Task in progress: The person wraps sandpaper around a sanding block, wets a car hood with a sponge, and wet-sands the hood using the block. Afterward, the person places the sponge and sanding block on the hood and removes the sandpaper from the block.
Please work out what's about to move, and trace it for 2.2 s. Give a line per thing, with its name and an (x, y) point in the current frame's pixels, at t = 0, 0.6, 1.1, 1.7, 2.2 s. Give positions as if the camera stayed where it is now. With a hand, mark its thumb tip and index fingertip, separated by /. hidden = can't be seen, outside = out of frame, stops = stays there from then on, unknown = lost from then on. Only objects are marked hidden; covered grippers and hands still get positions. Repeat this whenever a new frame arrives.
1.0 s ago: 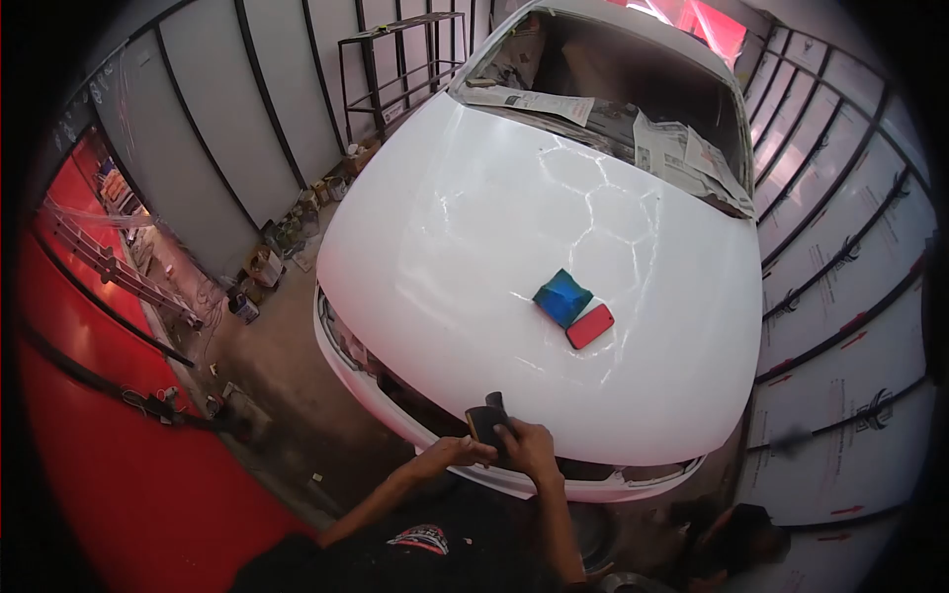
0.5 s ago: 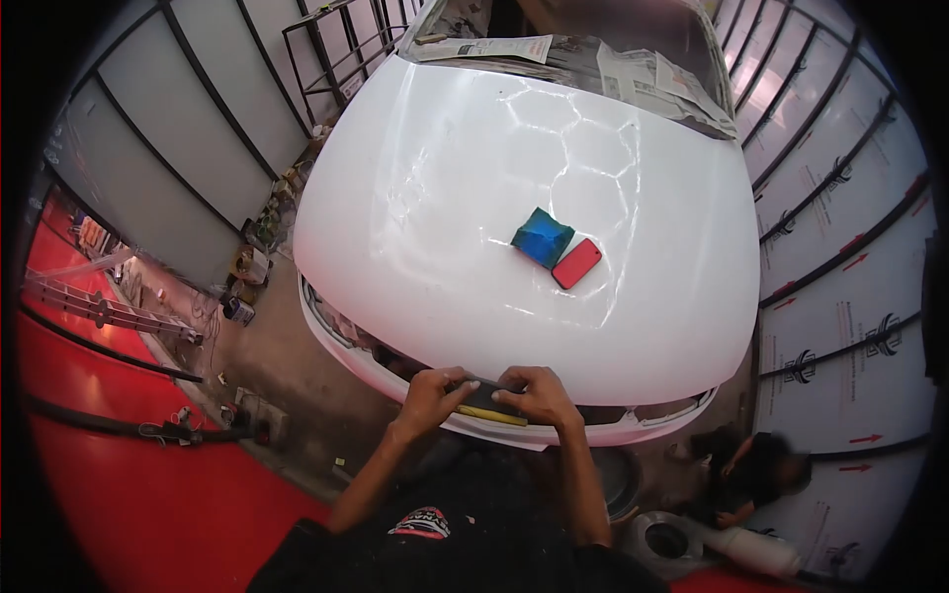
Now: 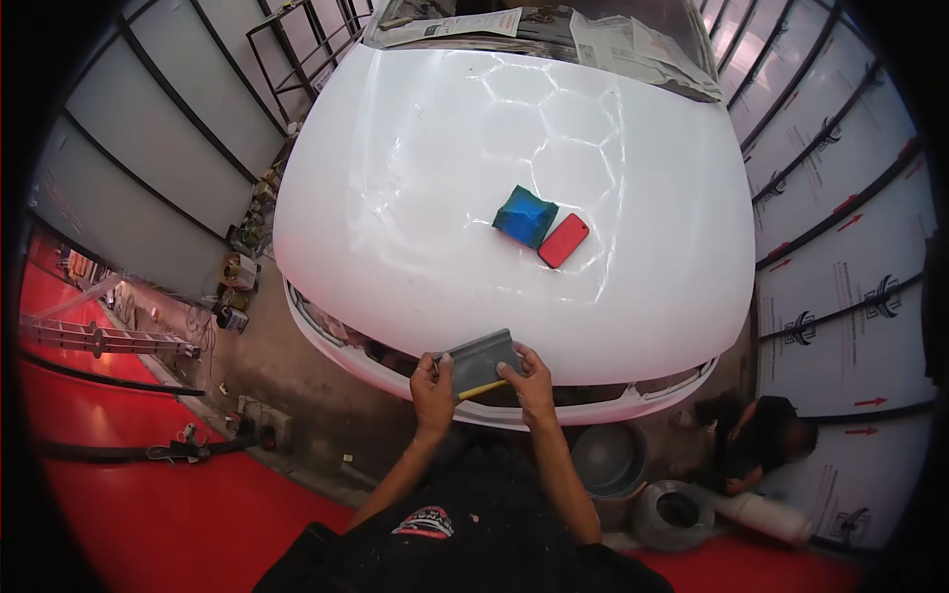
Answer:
dark gray sandpaper sheet: (479, 362) (480, 367) (465, 366) (470, 380) (443, 349)
yellow sanding block: (480, 387) (494, 389) (479, 351) (469, 350) (429, 323)
left hand: (447, 355)/(453, 362) (463, 351)/(467, 361) (460, 366)/(464, 357) (446, 356)/(461, 361) (409, 333)/(421, 332)
right hand: (498, 364)/(505, 345) (496, 349)/(499, 328) (496, 372)/(492, 362) (492, 364)/(490, 326) (482, 358)/(490, 324)

